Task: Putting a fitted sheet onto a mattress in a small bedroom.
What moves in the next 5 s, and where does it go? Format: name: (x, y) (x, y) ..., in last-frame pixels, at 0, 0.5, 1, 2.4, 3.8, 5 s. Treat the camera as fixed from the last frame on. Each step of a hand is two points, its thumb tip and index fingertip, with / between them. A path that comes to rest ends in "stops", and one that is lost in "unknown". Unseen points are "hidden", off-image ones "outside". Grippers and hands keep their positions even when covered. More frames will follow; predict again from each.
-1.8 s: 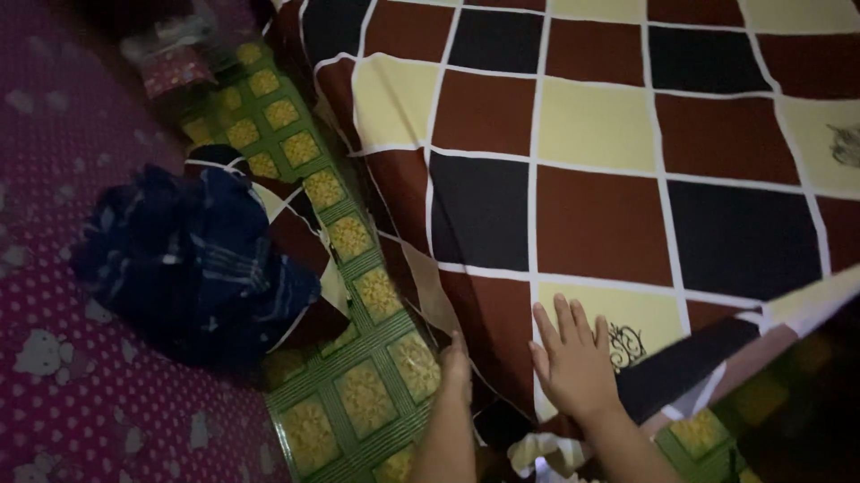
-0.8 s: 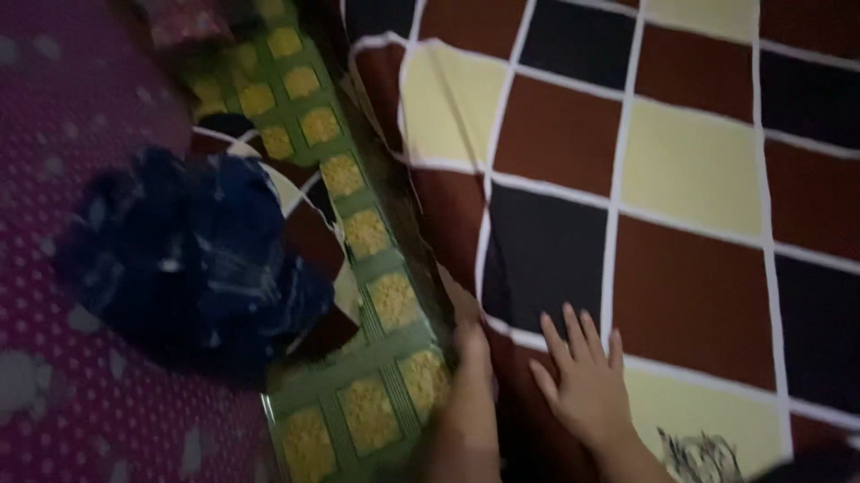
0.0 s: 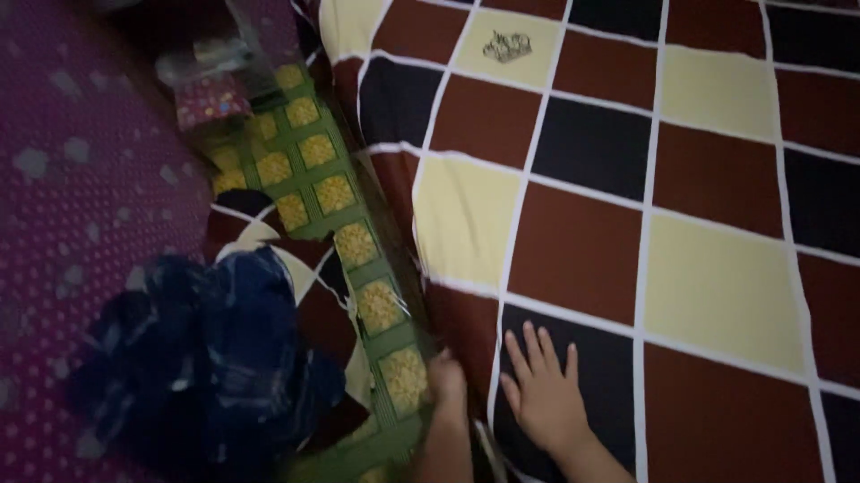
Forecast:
brown, black and cream checkered fitted sheet: (632, 215) (599, 203) (586, 187) (532, 112) (487, 88) outside
left hand: (447, 353)/(449, 353) (422, 300)/(425, 299) (420, 272)/(431, 285) (380, 222)/(382, 228) (394, 134)/(395, 141) (348, 52)/(342, 61)
right hand: (508, 376)/(515, 330) (477, 322)/(478, 281) (463, 280)/(472, 249) (411, 174)/(420, 145) (393, 102)/(399, 80) (380, 56)/(384, 36)

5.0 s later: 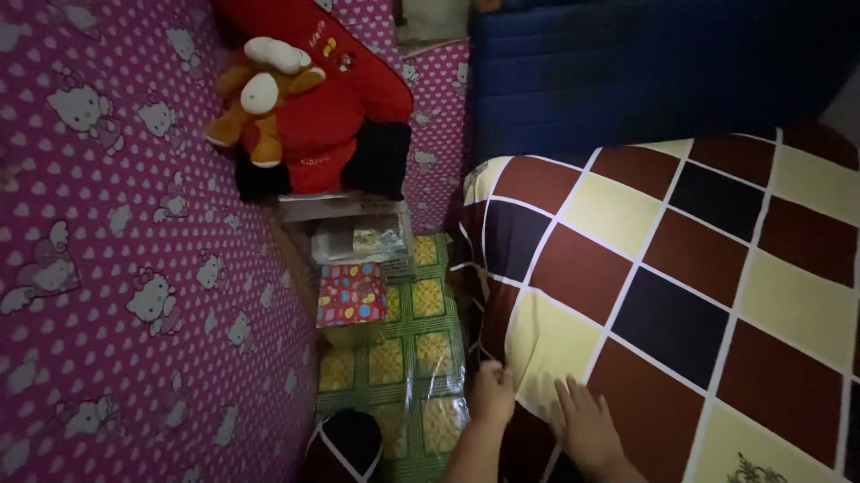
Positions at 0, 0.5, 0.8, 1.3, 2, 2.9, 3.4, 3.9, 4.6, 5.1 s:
brown, black and cream checkered fitted sheet: (679, 302) (679, 278) (653, 256) (639, 225) (600, 195) (556, 171) (560, 175) (553, 170) (552, 175) (567, 190)
left hand: (509, 371)/(499, 369) (496, 295)/(488, 292) (482, 258)/(474, 256) (488, 220)/(481, 218) (478, 205)/(473, 205) (470, 193)/(467, 194) (466, 187)/(459, 187) (456, 177)/(456, 181) (458, 192)/(456, 194) (469, 193)/(466, 195)
right hand: (550, 419)/(561, 383) (520, 326)/(533, 288) (514, 282)/(526, 249) (502, 230)/(511, 198) (500, 199)/(503, 179) (478, 169)/(476, 158) (485, 161)/(484, 152) (477, 171)/(475, 171) (476, 171)/(472, 163) (484, 181)/(483, 169)

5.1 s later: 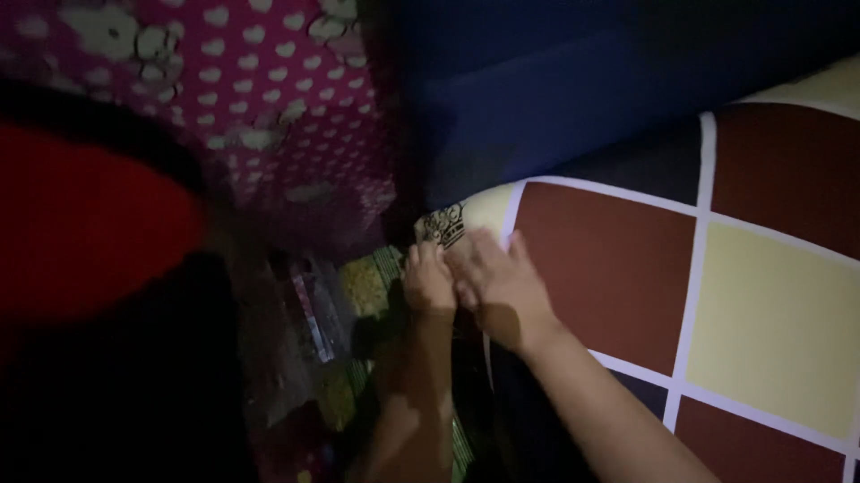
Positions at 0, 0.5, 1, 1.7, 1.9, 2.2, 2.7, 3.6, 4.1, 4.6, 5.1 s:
brown, black and cream checkered fitted sheet: (672, 282) (673, 301) stops
left hand: (439, 247)/(434, 246) (552, 311)/(541, 271) (569, 316)/(552, 270) outside/(624, 441) outside/(604, 448) outside outside outside outside outside outside
right hand: (474, 276)/(473, 234) (598, 278)/(604, 240) (604, 456)/(616, 410) outside outside outside outside outside outside outside outside

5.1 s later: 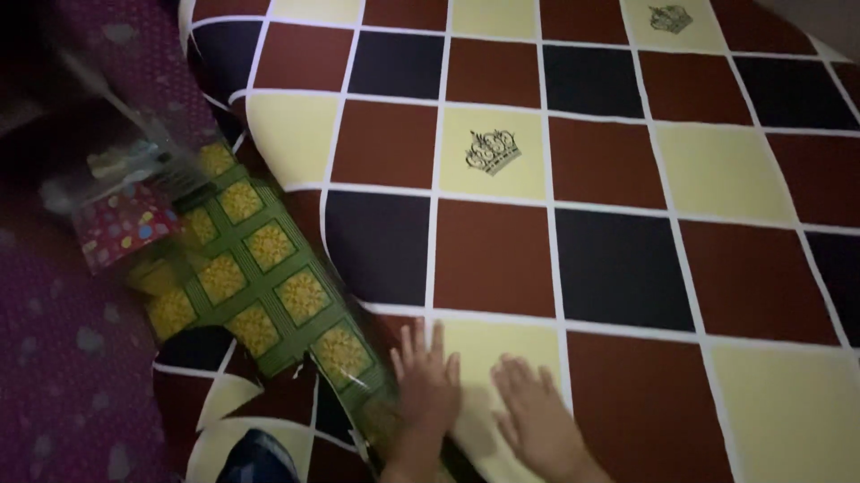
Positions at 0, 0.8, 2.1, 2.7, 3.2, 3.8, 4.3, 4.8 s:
brown, black and cream checkered fitted sheet: (564, 215) (564, 215) (761, 449) outside outside outside (530, 204) (530, 204)
left hand: (454, 353)/(433, 319) (523, 468)/(474, 448) outside outside outside outside outside outside
right hand: (496, 411)/(500, 361) outside/(582, 469) outside outside outside outside outside outside

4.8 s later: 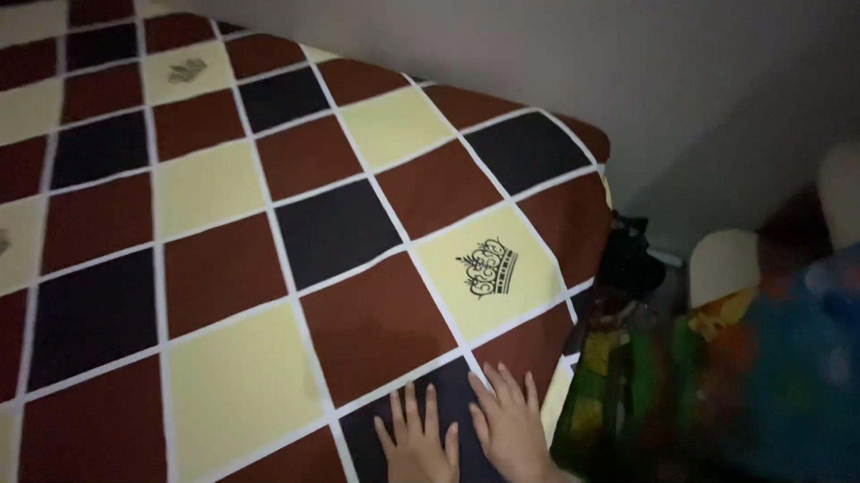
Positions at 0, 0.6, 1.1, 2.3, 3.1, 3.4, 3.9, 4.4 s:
brown, black and cream checkered fitted sheet: (282, 255) (282, 255) (282, 255) (467, 161) (459, 169) (449, 173) (452, 166) (433, 175)
left hand: (455, 417)/(430, 376) (497, 343)/(480, 311) (534, 280)/(516, 252) (605, 133)/(591, 122) (603, 158)/(594, 143) (601, 155)/(584, 139) (582, 141)/(570, 126) (534, 132)/(533, 130)
right hand: (474, 406)/(476, 367) (516, 342)/(514, 306) (536, 278)/(535, 249) (600, 169)/(586, 184) (586, 182)/(575, 188) (584, 191)/(573, 196) (607, 155)/(603, 169) (577, 149)/(576, 150)

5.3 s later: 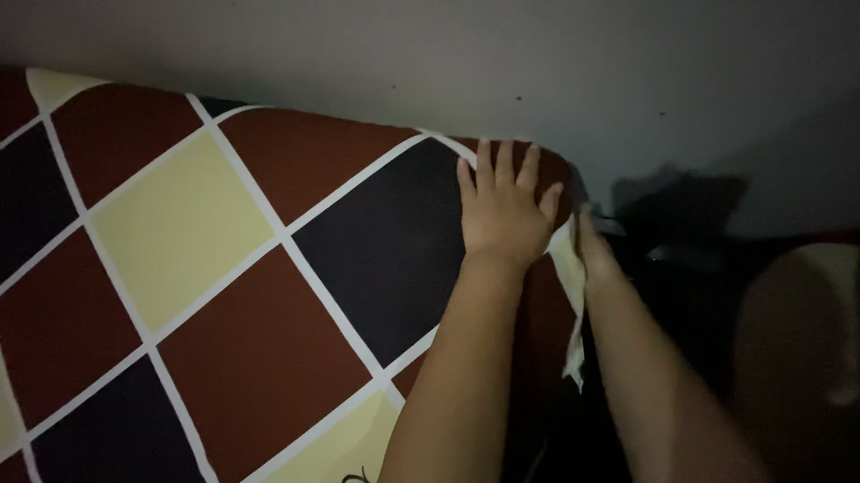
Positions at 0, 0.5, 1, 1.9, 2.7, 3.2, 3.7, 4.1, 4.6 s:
brown, black and cream checkered fitted sheet: (275, 282) (266, 302) (242, 300) (210, 319) (210, 319) (210, 319) (141, 458) outside outside
left hand: (555, 186)/(529, 143) (567, 316)/(553, 258) (549, 342)/(526, 285) (491, 451)/(473, 389) outside/(414, 459) outside outside outside outside
right hand: (585, 207)/(566, 210) (584, 244)/(568, 251) (560, 285)/(549, 275) (521, 293)/(549, 250) (459, 377)/(466, 332) outside/(474, 467) outside outside outside

